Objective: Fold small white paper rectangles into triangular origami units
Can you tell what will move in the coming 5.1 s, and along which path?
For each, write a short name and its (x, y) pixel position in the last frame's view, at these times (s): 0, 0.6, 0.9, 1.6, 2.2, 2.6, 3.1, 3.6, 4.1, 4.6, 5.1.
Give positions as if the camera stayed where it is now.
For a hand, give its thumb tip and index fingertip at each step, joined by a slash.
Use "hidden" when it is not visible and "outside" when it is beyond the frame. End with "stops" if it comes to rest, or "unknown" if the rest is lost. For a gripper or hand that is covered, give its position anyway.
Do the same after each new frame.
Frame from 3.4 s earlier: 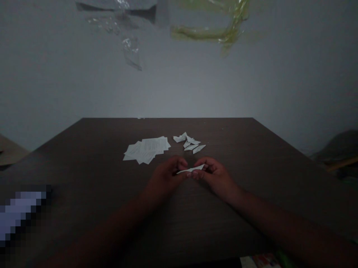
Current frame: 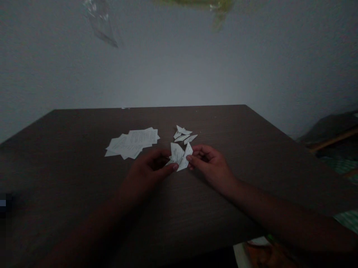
folded white paper unit: (186, 158) (185, 159) (184, 161) (185, 158) (180, 168) (179, 168) (180, 172) (177, 168) (163, 158) (150, 149) (150, 149)
folded white paper unit: (176, 154) (176, 154) (178, 154) (180, 155) (178, 165) (177, 166) (178, 169) (176, 165) (162, 156) (149, 147) (149, 147)
folded white paper unit: (191, 139) (191, 139) (191, 139) (191, 139) (191, 139) (191, 139) (191, 139) (191, 139) (190, 140) (191, 143) (190, 148)
left hand: (179, 165)/(173, 158) (180, 164)/(175, 159) (179, 164)/(175, 159) (182, 166)/(179, 160) (176, 170)/(183, 163) (176, 173)/(179, 164) (177, 179)/(181, 170) (175, 174)/(178, 166) (162, 152)/(161, 137) (180, 142)/(181, 137) (179, 152)/(180, 151)
right hand: (184, 158)/(186, 154) (183, 160)/(183, 155) (183, 161)/(179, 156) (184, 162)/(175, 160) (186, 169)/(175, 161) (182, 175)/(178, 162) (182, 178)/(176, 169) (179, 173)/(178, 164) (197, 144)/(187, 143) (194, 148)/(190, 147) (194, 152)/(194, 154)

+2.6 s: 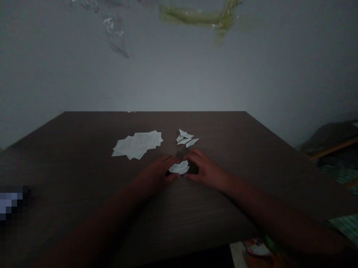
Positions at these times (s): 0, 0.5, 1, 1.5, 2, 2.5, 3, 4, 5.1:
folded white paper unit: (180, 170) (181, 173) (178, 169) (166, 160) (154, 151) stops
folded white paper unit: (178, 167) (179, 171) (177, 167) (165, 158) (153, 149) stops
folded white paper unit: (192, 143) (192, 143) (192, 143) (191, 143) (192, 146) (191, 151) (193, 152) (200, 150) (193, 153)
folded white paper unit: (184, 141) (184, 141) (184, 141) (184, 141) (184, 145) (184, 148) (184, 150) (190, 152) (185, 151)
left hand: (177, 175)/(180, 166) (178, 180)/(182, 171) (176, 175)/(179, 168) (164, 155)/(163, 140) (181, 145)/(183, 140) (180, 155)/(182, 154) (180, 152)/(181, 150) (181, 152)/(183, 156) (181, 152)/(179, 156)
right hand: (183, 177)/(179, 164) (183, 179)/(178, 170) (180, 175)/(179, 166) (198, 147)/(188, 146) (195, 151)/(190, 150) (195, 155)/(194, 157) (196, 155)/(196, 159) (200, 152)/(202, 153) (192, 155)/(196, 157)

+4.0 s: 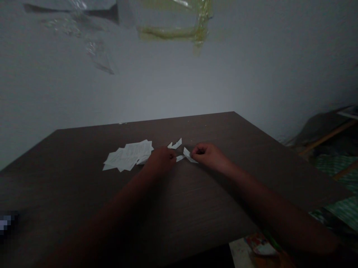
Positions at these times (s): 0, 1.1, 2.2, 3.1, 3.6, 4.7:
folded white paper unit: (189, 156) (179, 160) (178, 161) (183, 156) (184, 156) (182, 158)
folded white paper unit: (170, 145) (170, 145) (170, 145) (170, 145) (170, 151) (174, 159)
left hand: (173, 159)/(174, 163) (171, 159)/(170, 163) (175, 163)/(176, 165) (163, 148)/(162, 153) (164, 153)/(164, 155) (172, 161)/(171, 163)
right hand: (191, 157)/(192, 158) (180, 161)/(186, 163) (182, 161)/(184, 165) (186, 155)/(188, 159) (185, 156)/(187, 158) (184, 159)/(189, 163)

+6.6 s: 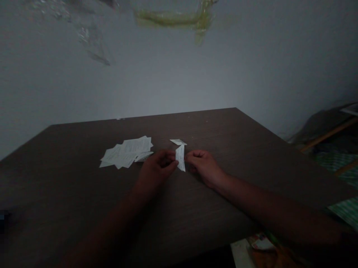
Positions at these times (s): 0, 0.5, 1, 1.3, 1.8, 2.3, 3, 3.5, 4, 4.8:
folded white paper unit: (181, 158) (186, 150) (188, 149) (188, 151) (182, 157) (179, 162) (182, 157) (182, 156) (183, 156) (184, 154)
folded white paper unit: (178, 142) (178, 142) (181, 145) (179, 155) (171, 153) (170, 153) (174, 154) (175, 156) (180, 156) hidden
left hand: (178, 162)/(177, 156) (172, 149)/(172, 148) (178, 144)/(182, 147) (180, 158)/(184, 155) (169, 156)/(167, 156) (170, 156)/(165, 157) (176, 160)/(175, 155) (177, 163)/(178, 156) (183, 167)/(183, 159) (160, 157)/(163, 151)
right hand: (183, 158)/(188, 162) (188, 150)/(193, 154) (191, 149)/(196, 153) (190, 151)/(195, 155) (183, 157)/(189, 161) (182, 162)/(190, 165) (183, 158)/(192, 162) (184, 157)/(193, 161) (184, 157)/(193, 161) (187, 155)/(191, 158)

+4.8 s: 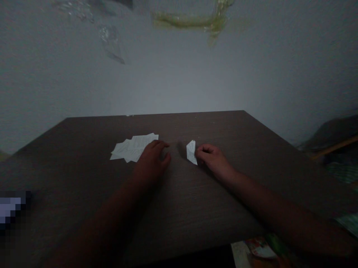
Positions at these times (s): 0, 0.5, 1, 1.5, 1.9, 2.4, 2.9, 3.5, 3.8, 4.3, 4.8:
folded white paper unit: (157, 154) (161, 154) (181, 156) (191, 155) (198, 153) (198, 155) (200, 157) (199, 156) (196, 156) stops
folded white paper unit: (157, 153) (161, 153) (181, 154) (190, 153) (197, 151) (197, 154) (200, 155) (198, 154) (196, 155) stops
folded white paper unit: (191, 152) (187, 161) (186, 166) (186, 166) (191, 166) (185, 163) (184, 165) (184, 160) stops
left hand: (168, 154)/(171, 148) (158, 159)/(162, 150) (173, 162)/(184, 144) (178, 161)/(182, 144) (180, 166)/(189, 162) (179, 172)/(189, 155) (186, 180)/(187, 155) (186, 172)/(184, 148) (188, 170)/(187, 150) stops
right hand: (194, 153)/(198, 157) (191, 164)/(193, 167) (187, 162)/(189, 149) (191, 159)/(192, 154) (195, 155)/(199, 152) (197, 152)/(200, 155) (199, 153)/(202, 156) (196, 151)/(200, 154) (195, 152)/(199, 155) stops

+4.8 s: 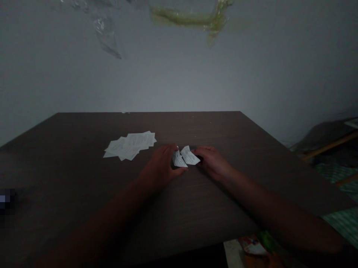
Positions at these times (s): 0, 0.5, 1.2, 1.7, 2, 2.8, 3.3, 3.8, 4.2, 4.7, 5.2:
folded white paper unit: (190, 156) (190, 156) (189, 157) (190, 163) (190, 166) (190, 168) (192, 167) (191, 171) (190, 172) (191, 171) (184, 166)
folded white paper unit: (179, 160) (180, 161) (183, 162) (190, 168) (190, 171) (189, 172) (191, 171) (190, 174) (189, 175) (190, 174) (183, 170)
left hand: (183, 169)/(181, 151) (183, 170)/(182, 152) (187, 171)/(185, 151) (184, 170)/(189, 155) (185, 173)/(189, 167) (184, 173)/(186, 172) (184, 172)/(190, 168) (183, 173)/(190, 174) (185, 174)/(190, 175) (186, 174)/(191, 174) (181, 172)/(182, 168)
right hand: (188, 152)/(193, 156) (188, 151)/(194, 156) (188, 151)/(193, 158) (193, 160)/(195, 166) (194, 162)/(195, 168) (195, 167)/(195, 172) (195, 163)/(194, 169) (193, 168)/(195, 175) (193, 168)/(197, 175) (194, 166)/(196, 173) (189, 173)/(185, 166)

